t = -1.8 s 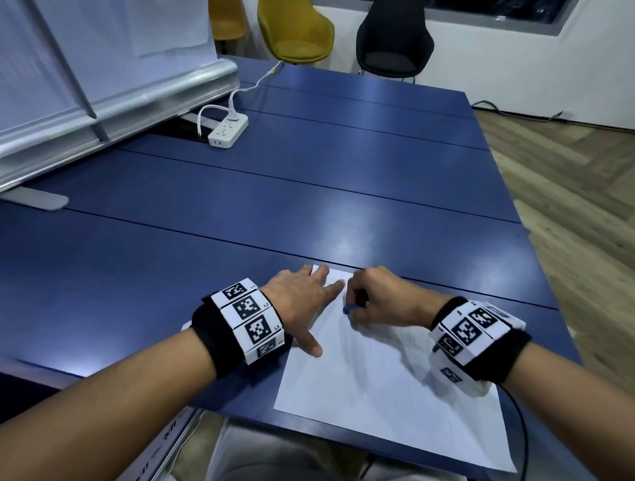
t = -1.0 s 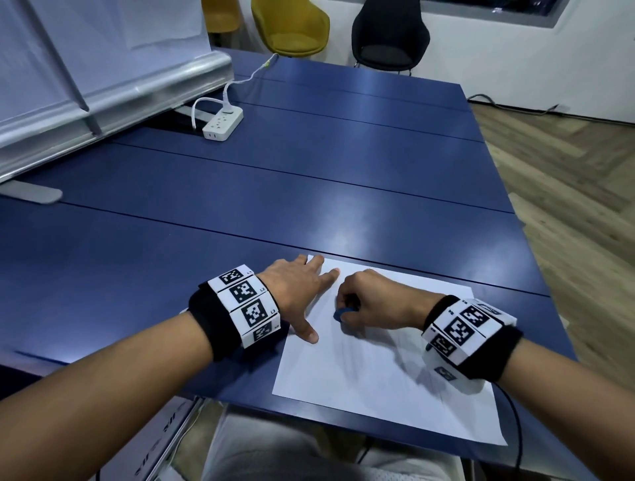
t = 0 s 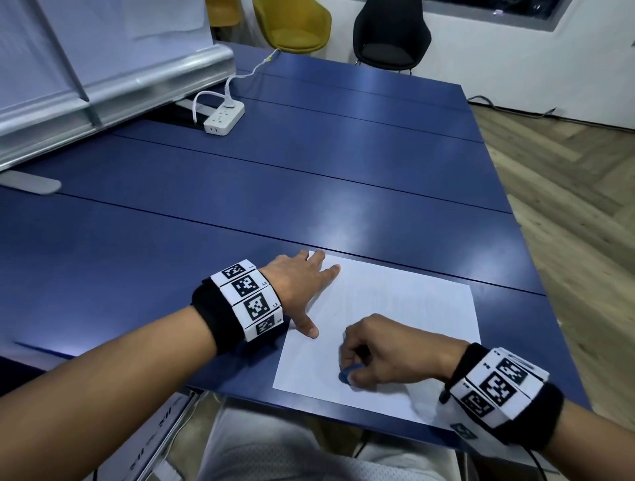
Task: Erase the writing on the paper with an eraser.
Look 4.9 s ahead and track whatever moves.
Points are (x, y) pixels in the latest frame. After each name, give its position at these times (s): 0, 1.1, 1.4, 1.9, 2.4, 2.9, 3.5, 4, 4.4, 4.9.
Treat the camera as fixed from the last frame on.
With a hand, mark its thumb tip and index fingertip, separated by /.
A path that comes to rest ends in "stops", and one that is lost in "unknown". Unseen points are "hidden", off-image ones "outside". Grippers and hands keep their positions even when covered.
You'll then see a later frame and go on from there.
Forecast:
small blue eraser: (347, 374) (347, 275) (349, 276) (352, 281) (347, 309) (349, 314) (349, 350) (354, 359) (350, 341) (342, 284)
right hand: (353, 377)/(353, 377) (349, 278)/(352, 279) (351, 280)/(355, 279) (354, 285)/(357, 283) (351, 315)/(352, 311) (354, 328)/(355, 319) (355, 358)/(353, 352) (363, 368)/(360, 365) (359, 346)/(357, 346) (347, 285)/(352, 288)

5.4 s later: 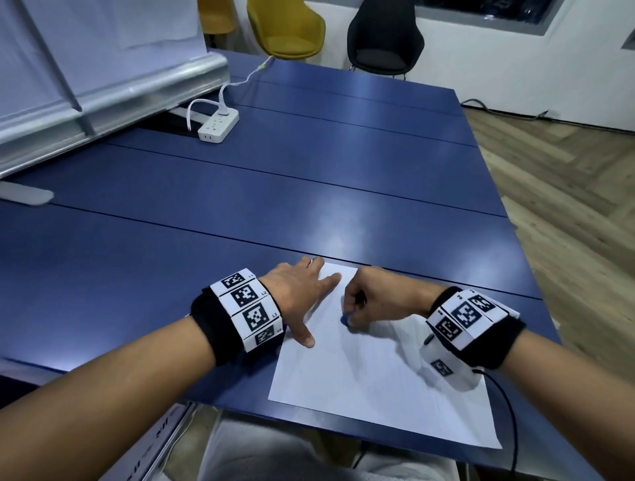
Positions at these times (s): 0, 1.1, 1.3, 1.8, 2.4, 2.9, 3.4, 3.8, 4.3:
small blue eraser: (345, 318) (353, 292) (351, 295) (352, 343) (352, 351) (351, 292) (355, 362) (345, 317) (345, 300)
right hand: (351, 320)/(352, 322) (358, 298)/(357, 294) (358, 302)/(357, 299) (357, 350)/(357, 344) (357, 357)/(357, 354) (357, 296)/(358, 298) (362, 367)/(360, 363) (353, 318)/(352, 321) (349, 302)/(349, 304)

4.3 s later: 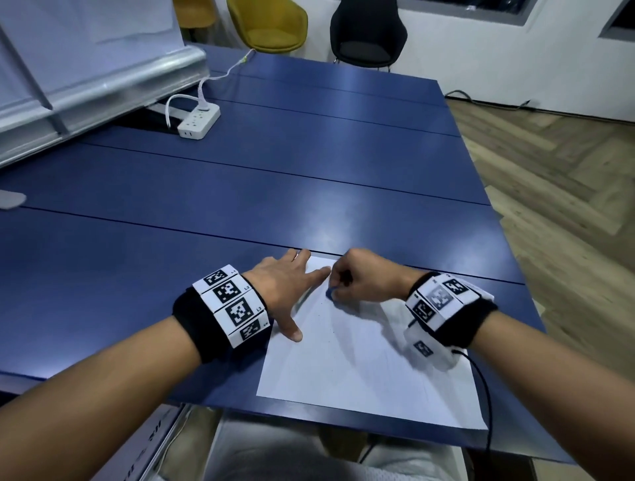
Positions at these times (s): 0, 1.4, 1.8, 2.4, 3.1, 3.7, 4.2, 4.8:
small blue eraser: (331, 294) (409, 348) (408, 347) (408, 348) (408, 347) (397, 326) (356, 278) (346, 286)
left hand: (298, 338)/(328, 266) (398, 409)/(377, 363) (383, 397)/(368, 333) (374, 332)/(363, 277) (381, 368)/(381, 315) (320, 335)/(324, 271) (314, 349)/(330, 278) (312, 351)/(333, 272)
right hand: (336, 295)/(336, 297) (405, 354)/(409, 352) (405, 353)/(402, 351) (404, 355)/(401, 351) (405, 354)/(404, 354) (397, 330)/(402, 332) (355, 282)/(359, 284) (344, 290)/(353, 292)

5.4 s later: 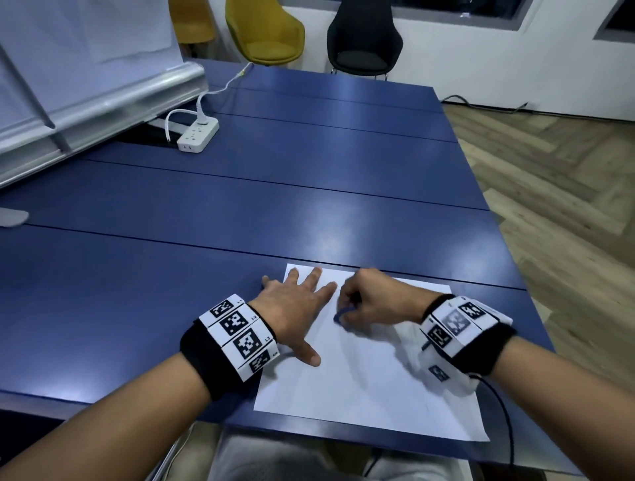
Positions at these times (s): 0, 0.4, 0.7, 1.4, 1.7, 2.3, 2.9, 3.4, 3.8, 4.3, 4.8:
small blue eraser: (341, 314) (344, 302) (347, 321) (349, 292) (350, 298) (350, 333) (356, 380) (355, 385) (351, 345) (350, 300) (351, 330)
right hand: (344, 319)/(349, 319) (346, 307)/(352, 307) (349, 324)/(351, 323) (347, 297)/(356, 297) (351, 300)/(351, 295) (352, 335)/(351, 332) (360, 382)/(354, 379) (360, 388)/(353, 386) (355, 349)/(352, 347) (353, 303)/(355, 299) (354, 334)/(352, 333)

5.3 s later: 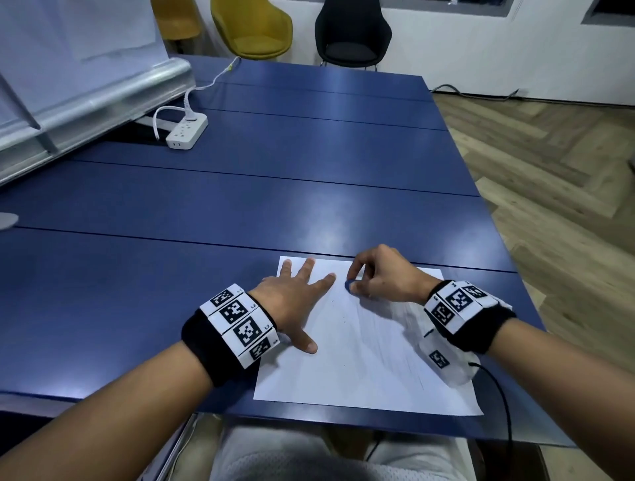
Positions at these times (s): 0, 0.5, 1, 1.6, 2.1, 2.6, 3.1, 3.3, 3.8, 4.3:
small blue eraser: (349, 285) (349, 314) (348, 287) (349, 331) (353, 329) (355, 357) (350, 293) (352, 307) (353, 286) (351, 331)
right hand: (352, 286)/(352, 284) (351, 320)/(351, 318) (348, 290)/(350, 286) (352, 334)/(349, 332) (357, 334)/(354, 332) (357, 361)/(355, 357) (351, 295)/(355, 293) (353, 310)/(357, 308) (355, 285)/(355, 285) (352, 330)/(353, 328)

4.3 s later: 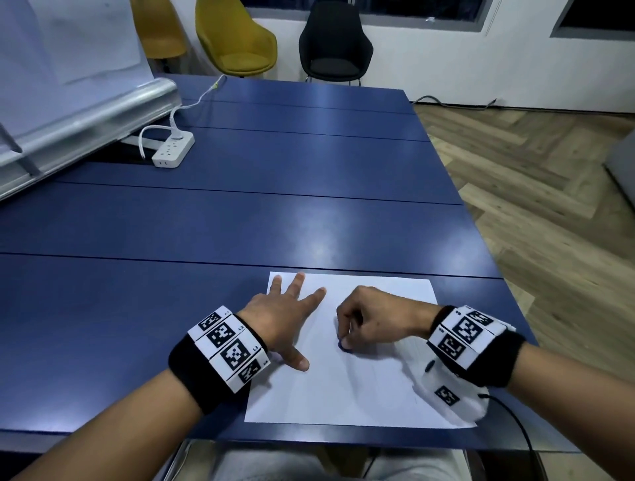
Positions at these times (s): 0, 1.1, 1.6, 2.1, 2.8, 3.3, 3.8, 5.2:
small blue eraser: (343, 345) (355, 393) (352, 343) (345, 296) (347, 298) (347, 296) (352, 342) (418, 369)
right hand: (344, 344)/(345, 342) (358, 395)/(357, 392) (359, 347)/(357, 348) (348, 304)/(348, 305) (351, 306)/(351, 305) (350, 304)/(352, 304) (357, 346)/(356, 343) (410, 376)/(411, 378)

